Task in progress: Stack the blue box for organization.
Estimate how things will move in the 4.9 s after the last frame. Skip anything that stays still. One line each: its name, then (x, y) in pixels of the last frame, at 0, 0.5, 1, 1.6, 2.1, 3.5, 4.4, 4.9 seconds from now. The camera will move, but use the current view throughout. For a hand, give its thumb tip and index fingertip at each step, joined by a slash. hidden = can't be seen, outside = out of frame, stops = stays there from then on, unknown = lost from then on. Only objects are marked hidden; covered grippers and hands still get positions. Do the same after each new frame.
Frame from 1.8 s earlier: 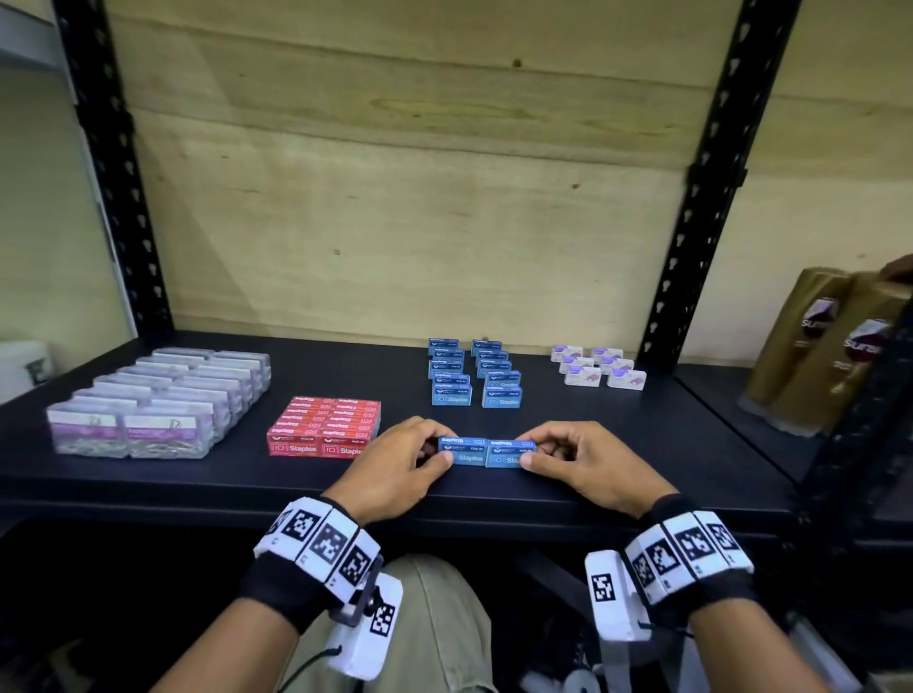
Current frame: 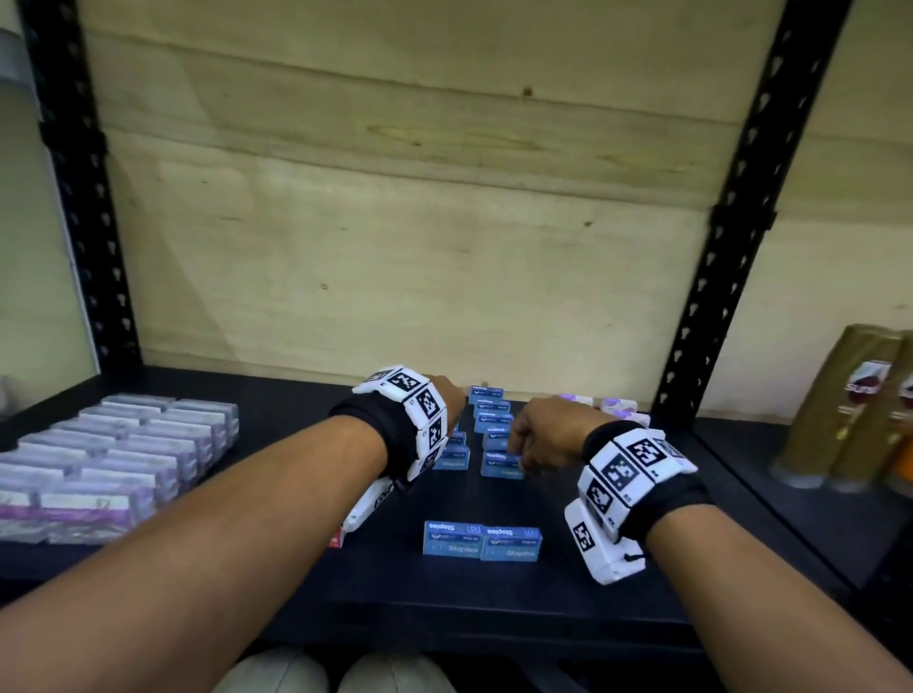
blue staples box: hidden (441, 504) (436, 520) (459, 522) (464, 522) (451, 517) stops
blue staples box: (501, 466) (525, 506) (533, 528) (517, 524) (499, 525) (509, 522) stops
blue staples box: (456, 439) (456, 439) (456, 439) (456, 439) (456, 439) (456, 439) (444, 442) (434, 489)
blue staples box: (496, 442) (496, 442) (496, 442) (496, 442) (496, 442) (496, 442) (501, 440) (511, 494)
right hand: (527, 465)/(512, 455) (553, 506)/(534, 502) (560, 535)/(539, 525) (524, 568)/(507, 521) (508, 562)/(496, 523) (517, 438)/(508, 418) (519, 433)/(502, 428) (534, 484)/(515, 486)

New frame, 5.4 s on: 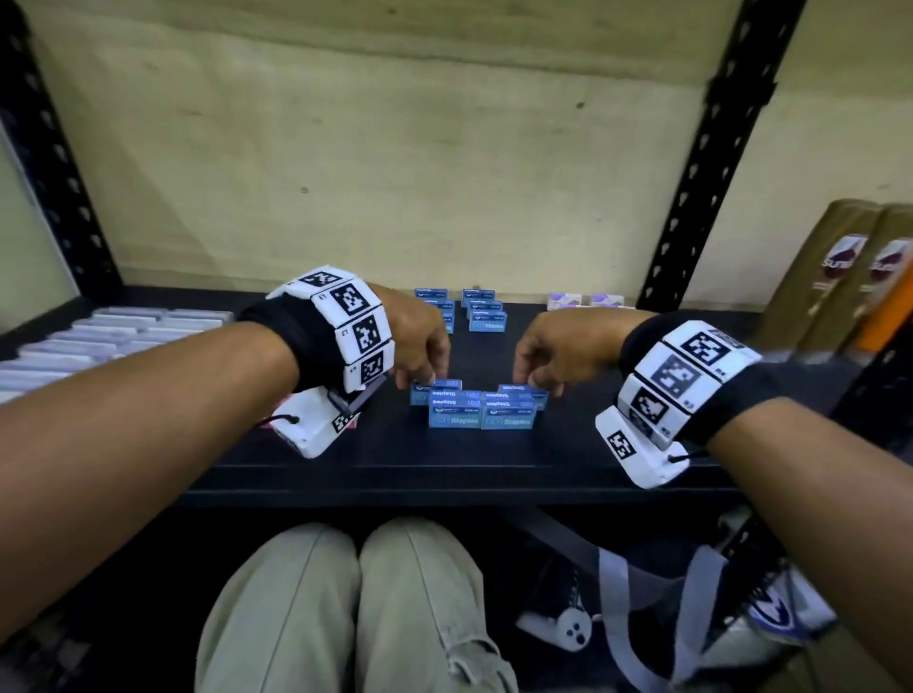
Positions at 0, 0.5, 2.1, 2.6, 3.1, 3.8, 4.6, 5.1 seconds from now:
blue staples box: (435, 390) (451, 388) stops
blue staples box: (524, 393) (506, 389) stops
blue staples box: (439, 320) (439, 320) hidden hidden (433, 347) (438, 385) (453, 381) (454, 380)
blue staples box: (486, 321) (486, 321) (485, 322) (485, 322) (495, 346) (521, 386) (505, 383) (504, 382)
left hand: (434, 378)/(442, 382) (453, 383)/(457, 388) unknown
right hand: (533, 376)/(519, 387) (514, 379)/(501, 388) (504, 323)/(497, 313) (503, 318)/(504, 316) (507, 353)/(510, 345) (554, 393)/(531, 381) (530, 391)/(513, 385) (533, 369)/(518, 362)

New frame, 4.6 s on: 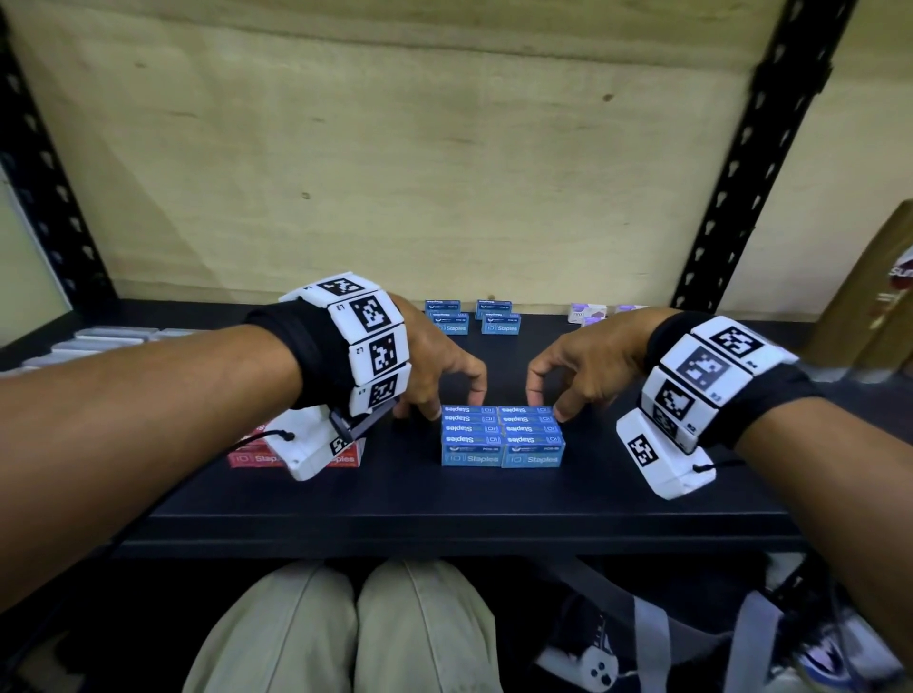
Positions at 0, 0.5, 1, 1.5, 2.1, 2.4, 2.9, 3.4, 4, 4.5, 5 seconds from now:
blue staples box: (449, 323) (449, 323) (449, 323) (453, 322) (457, 382) (451, 403) (452, 405) (469, 401) stops
blue staples box: (499, 324) (499, 324) (499, 324) (498, 325) (524, 375) (535, 400) (532, 403) stops
left hand: (441, 418)/(472, 410) (428, 396)/(463, 391) (441, 310)/(441, 298) (442, 322)/(441, 308) (443, 388)/(441, 371) (430, 415)/(430, 398) (417, 407)/(455, 399) (438, 410)/(465, 403) (431, 365)/(432, 354) (433, 303)/(428, 289) (438, 314)/(429, 311)
right hand: (556, 420)/(536, 413) (559, 394)/(541, 385) (516, 320)/(510, 302) (511, 327)/(509, 319) (538, 388)/(543, 373) (555, 417)/(552, 402) (567, 416)/(536, 408) (554, 419)/(527, 410) (546, 364)/(535, 354) (506, 305)/(501, 287) (509, 322)/(510, 313)

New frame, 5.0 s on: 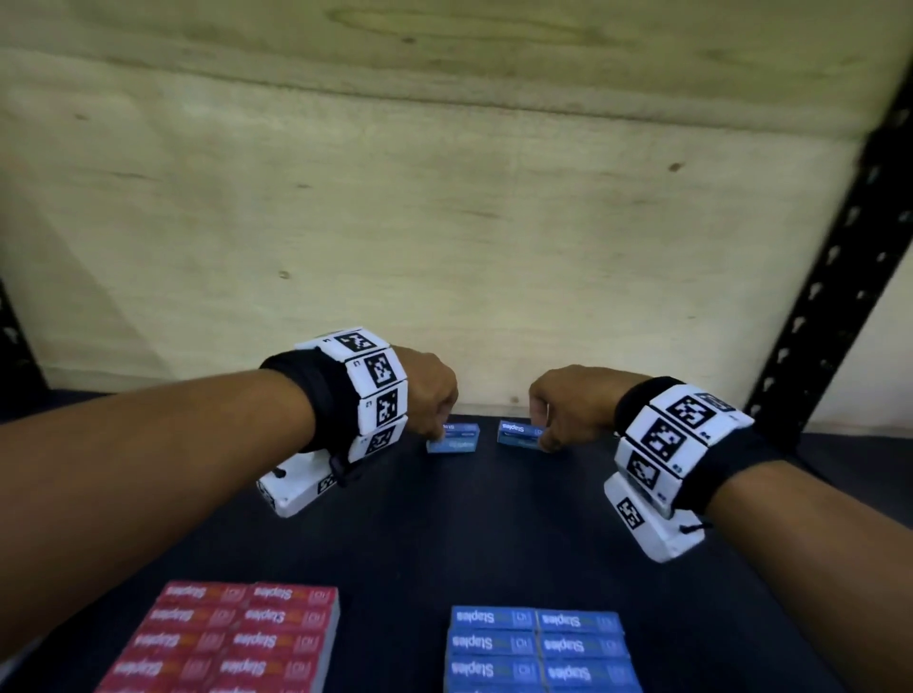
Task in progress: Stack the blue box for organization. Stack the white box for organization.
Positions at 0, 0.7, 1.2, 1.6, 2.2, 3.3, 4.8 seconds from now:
blue staples box: (454, 437) (458, 584) (457, 595) (481, 585) (486, 581) (465, 591) (465, 591)
blue staples box: (522, 434) (568, 576) (583, 587) (569, 585) (565, 579) (540, 592) (540, 592)
small white and purple box: hidden hidden (680, 473) (680, 473) (680, 473) (699, 478) outside
small white and purple box: hidden hidden (754, 478) (754, 478) (754, 478) (748, 480) outside
left hand: (446, 431)/(435, 423) (443, 591)/(425, 575) (410, 605)/(460, 588) (441, 607)/(484, 585) (434, 599)/(490, 583) (673, 472)/(664, 465) outside/(780, 678)
right hand: (539, 443)/(540, 427) (599, 603)/(593, 576) (647, 623)/(599, 597) (615, 620)/(583, 602) (619, 607)/(574, 591) (782, 482)/(776, 473) outside/(898, 683)

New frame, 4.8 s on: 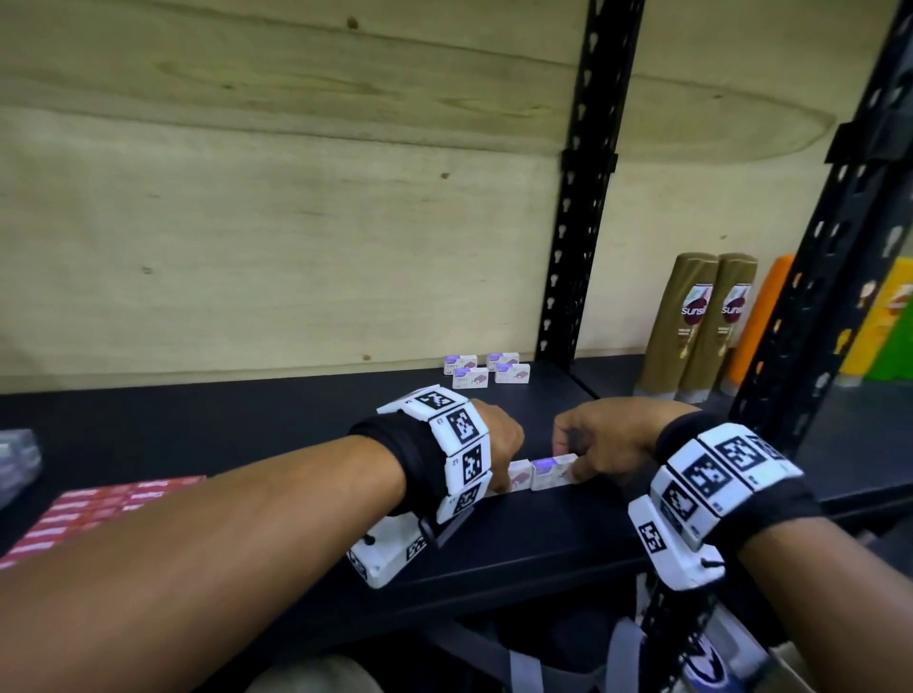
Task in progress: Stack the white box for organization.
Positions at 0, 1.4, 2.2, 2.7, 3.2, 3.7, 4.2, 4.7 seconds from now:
small white and purple box: (469, 377) (469, 377) (472, 371) (470, 398) (475, 458) (473, 471) (503, 461) (514, 460)
small white and purple box: (512, 373) (512, 373) (512, 374) (518, 390) (548, 435) (568, 457) (553, 457) (545, 456)
left hand: (510, 476)/(486, 465) (511, 495)/(495, 461) (459, 375)/(460, 368) (458, 402)/(447, 394) (461, 462)/(451, 448) (459, 494)/(470, 460) (507, 487)/(498, 467) (522, 480)/(505, 466)
right hand: (567, 478)/(559, 462) (558, 486)/(547, 445) (530, 375)/(526, 364) (531, 394)/(537, 385) (570, 442)/(566, 423) (597, 470)/(579, 453) (570, 485)/(546, 459) (565, 485)/(536, 463)

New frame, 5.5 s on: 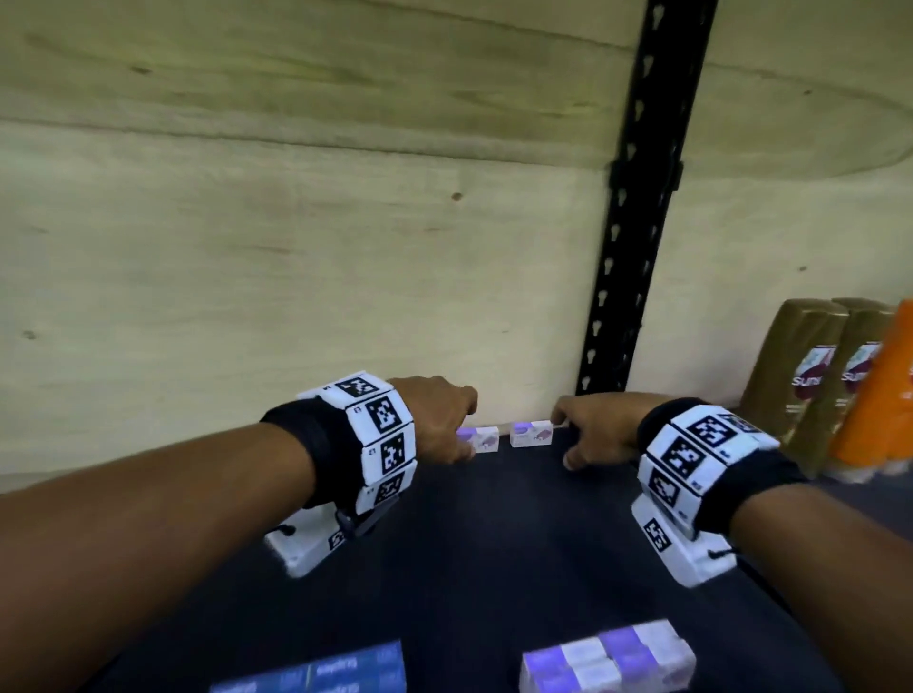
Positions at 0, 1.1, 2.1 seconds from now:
small white and purple box: (479, 439) (504, 536) (545, 625)
small white and purple box: (531, 433) (580, 527) (652, 617)
left hand: (477, 448)/(471, 408) (490, 552)/(473, 524) outside/(535, 650)
right hand: (563, 463)/(556, 421) (612, 543)/(598, 513) outside/(640, 619)

